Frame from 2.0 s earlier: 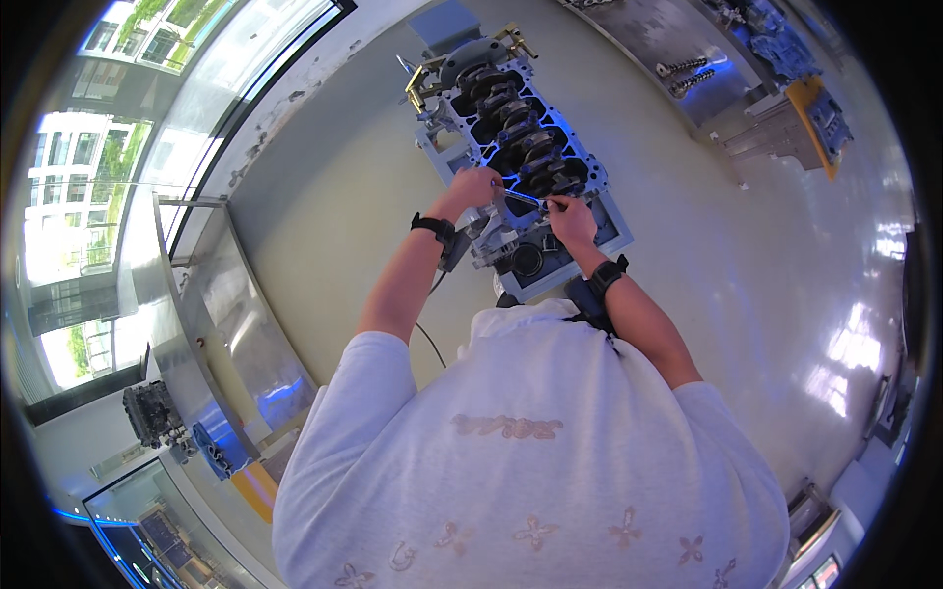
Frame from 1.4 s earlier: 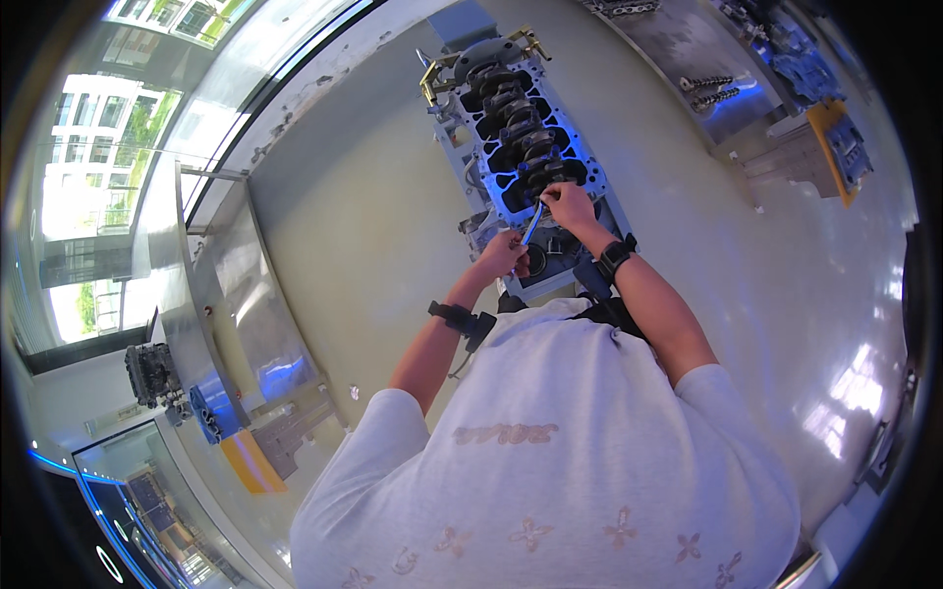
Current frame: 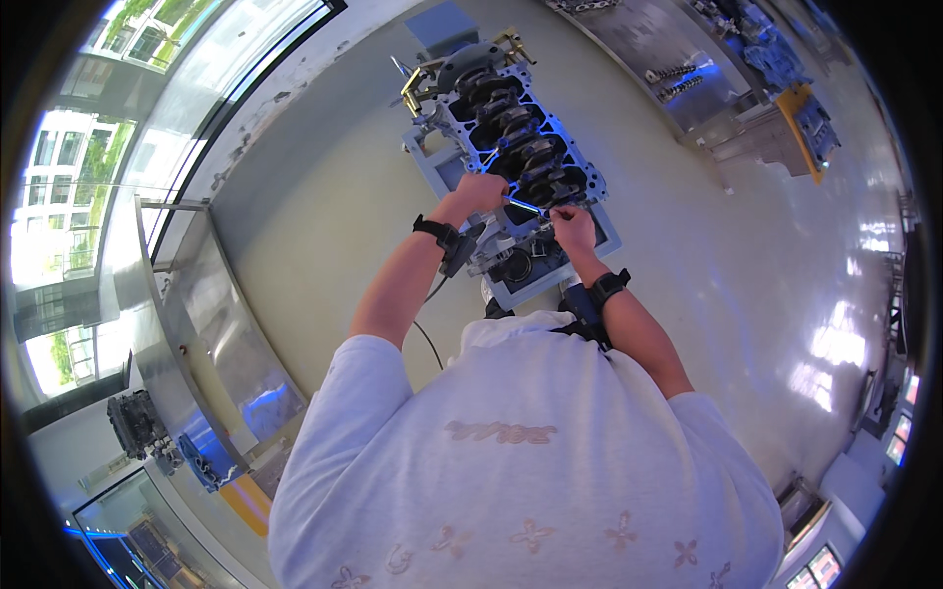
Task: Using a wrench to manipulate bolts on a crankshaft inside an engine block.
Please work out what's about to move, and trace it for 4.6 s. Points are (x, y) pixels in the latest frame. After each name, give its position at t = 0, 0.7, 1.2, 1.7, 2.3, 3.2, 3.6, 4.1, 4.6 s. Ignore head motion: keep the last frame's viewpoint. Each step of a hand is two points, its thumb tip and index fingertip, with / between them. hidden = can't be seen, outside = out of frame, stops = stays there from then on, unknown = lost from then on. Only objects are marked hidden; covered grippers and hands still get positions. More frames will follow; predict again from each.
silver combination wrench: (523, 206) (533, 237) (542, 255) (518, 214) (517, 229) (547, 261) (508, 215) (513, 207) (536, 248)
left hand: (502, 202)/(501, 198) (537, 251)/(535, 252) (551, 259)/(549, 264) (497, 216)/(496, 215) (511, 242)/(508, 242) (549, 253)/(548, 264) (495, 216)/(486, 214) (507, 216)/(499, 217) (540, 246)/(541, 258)
right hand: (551, 211)/(555, 211) (540, 202)/(541, 200) (541, 208)/(545, 207) (548, 214)/(551, 214) (542, 206)/(540, 205) (541, 212)/(541, 211) (543, 212)/(544, 215) (540, 194)/(537, 211) (537, 210)/(536, 208)

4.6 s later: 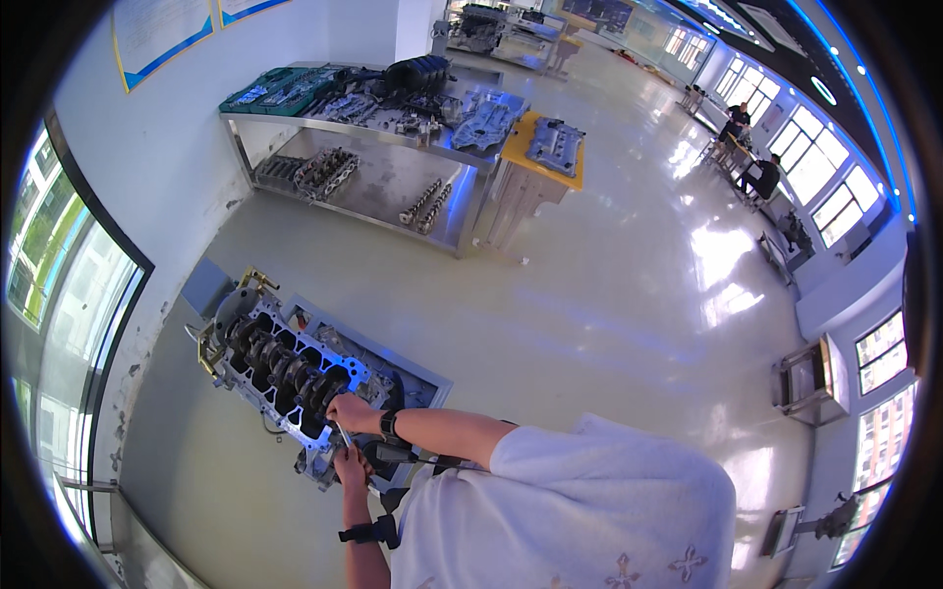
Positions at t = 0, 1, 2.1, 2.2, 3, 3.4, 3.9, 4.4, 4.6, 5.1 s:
silver combination wrench: (349, 445) (332, 445) (352, 454) (353, 453) (349, 450) (315, 423) (338, 431) (356, 428) (363, 433) (327, 425)
left hand: (352, 441)/(358, 450) (336, 451)/(342, 458) (354, 453)/(354, 452) (356, 452)/(355, 451) (357, 454)/(358, 458) (303, 430)/(299, 428) (328, 447)/(326, 450) (366, 427)/(374, 433) (368, 427)/(376, 434) (330, 442)/(328, 449)

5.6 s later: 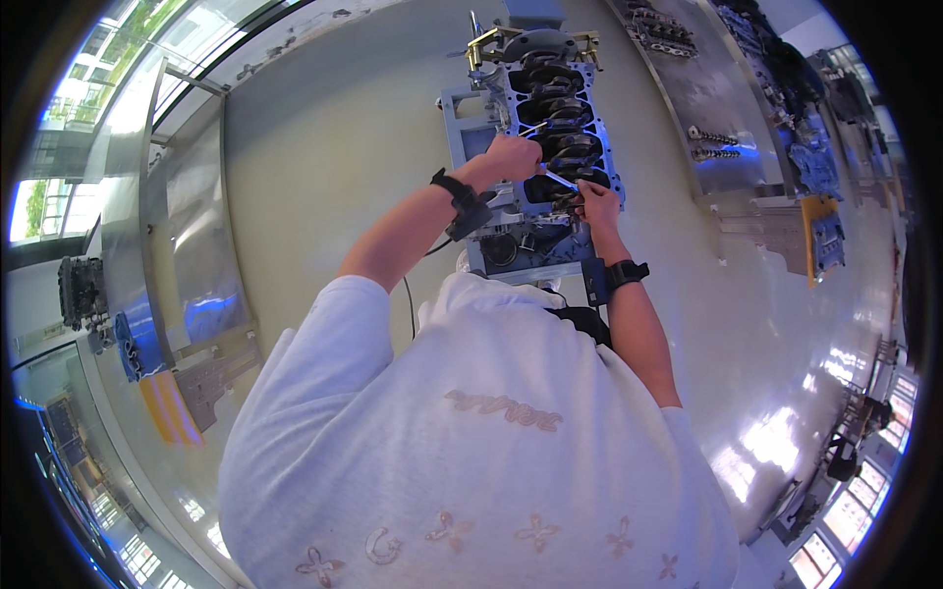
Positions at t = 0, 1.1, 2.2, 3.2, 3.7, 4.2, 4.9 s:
silver combination wrench: (558, 178) (555, 231) (545, 208) (535, 192) (541, 198) (550, 241) (530, 198)
left hand: (541, 175)/(533, 166) (561, 247)/(560, 252) (522, 209)/(515, 208) (515, 191)/(509, 189) (524, 196)/(517, 191) (552, 256)/(552, 259) (509, 192)/(502, 192)
right hand: (579, 184)/(575, 189) (563, 194)/(567, 197) (566, 190)/(566, 192) (567, 200)/(572, 202) (569, 197)/(565, 201) (559, 195)/(563, 198) (563, 202)/(563, 201)

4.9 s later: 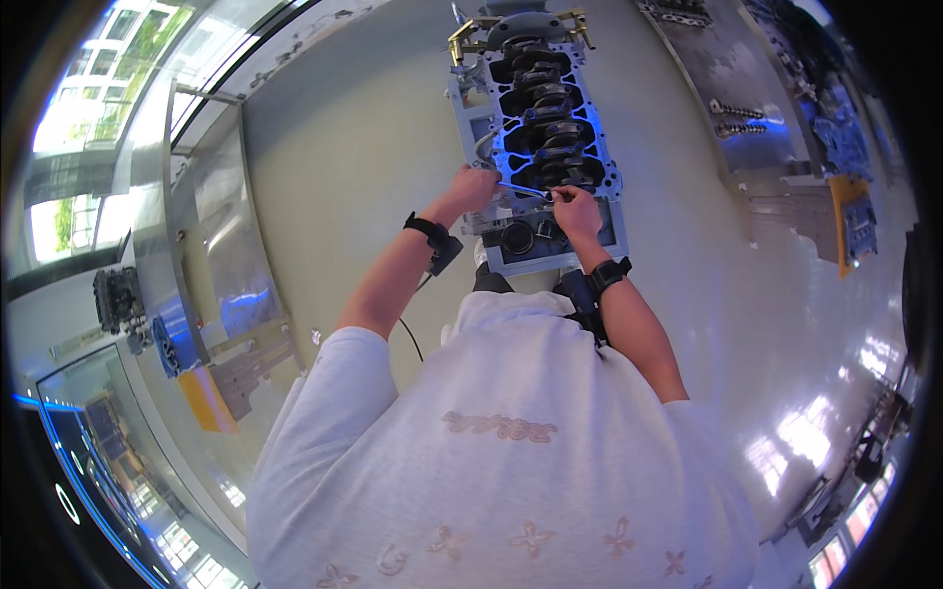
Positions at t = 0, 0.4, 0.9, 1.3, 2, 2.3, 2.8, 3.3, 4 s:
silver combination wrench: (523, 190) (528, 182) (524, 208) (547, 237) (527, 181) (529, 173) (548, 227) (554, 240) (545, 232)
left hand: (501, 186)/(495, 186) (508, 172)/(505, 171) (507, 220)/(501, 219) (550, 242)/(552, 250) (507, 171)/(499, 168) (508, 171)/(506, 167) (548, 249)/(543, 251) (563, 245)/(564, 246) (557, 243)/(559, 247)

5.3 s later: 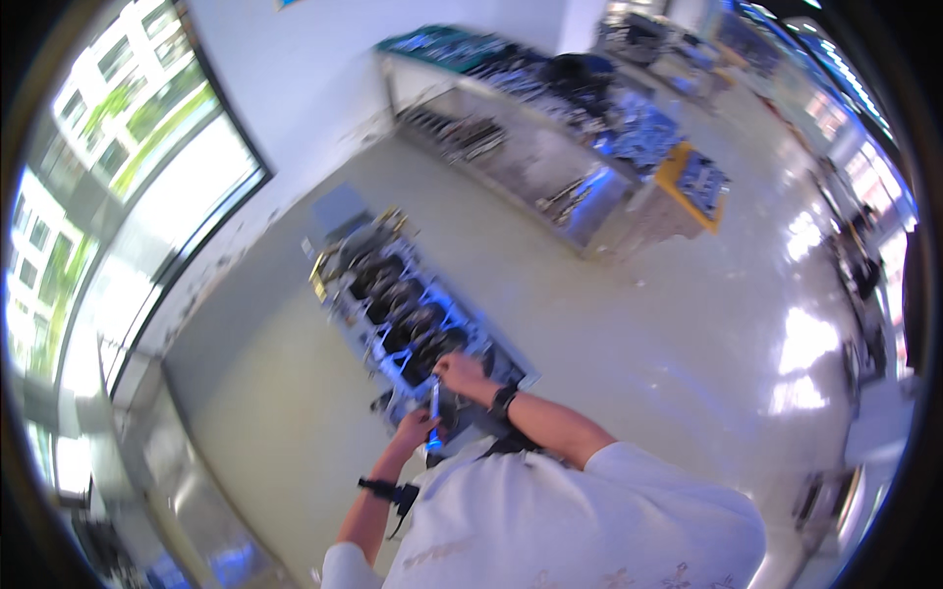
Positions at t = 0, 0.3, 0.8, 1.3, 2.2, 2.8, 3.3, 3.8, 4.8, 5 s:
silver combination wrench: (435, 411) (467, 385) (448, 402) (438, 388) (431, 396) (474, 380) (459, 371) (448, 343) (464, 367) (495, 366)
left hand: (441, 416)/(440, 421) (479, 387)/(484, 389) (455, 404)/(458, 410) (438, 405)/(438, 414) (431, 402)/(433, 414) (480, 376)/(489, 386) (458, 382)/(462, 398) (432, 351)/(419, 352) (474, 381)/(474, 382) (494, 374)/(495, 373)
right hand: (436, 368)/(440, 368) (441, 358)/(443, 356) (440, 363)/(442, 360) (450, 364)/(454, 364) (439, 370)/(435, 384) (457, 346)/(462, 364) (462, 346)/(460, 340) (470, 338)/(471, 335) (444, 344)/(442, 347) (446, 354)/(446, 356)

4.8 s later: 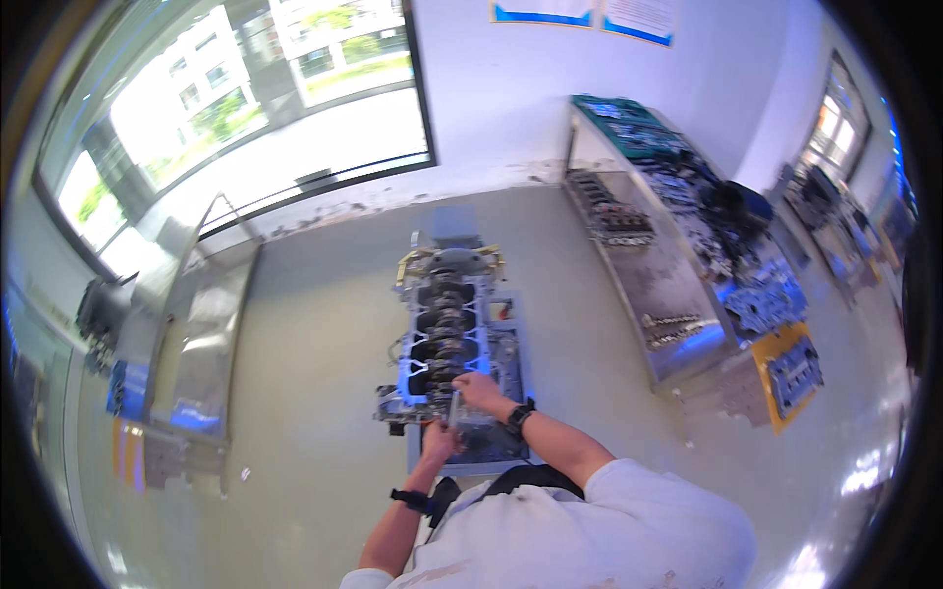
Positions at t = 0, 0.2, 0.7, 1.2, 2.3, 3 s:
silver combination wrench: (454, 412) (480, 429) (451, 409) (449, 374) (452, 422) (432, 379)
left hand: (453, 428)/(453, 429) (472, 434)/(475, 434) (445, 423)/(445, 428) (430, 379)/(424, 376) (463, 437)/(464, 438) (417, 379)/(410, 378)
right hand: (452, 384)/(451, 386) (449, 393)/(451, 395) (466, 387)/(463, 388) (476, 381)/(473, 383) (454, 388)/(451, 394) (456, 373)/(454, 379)

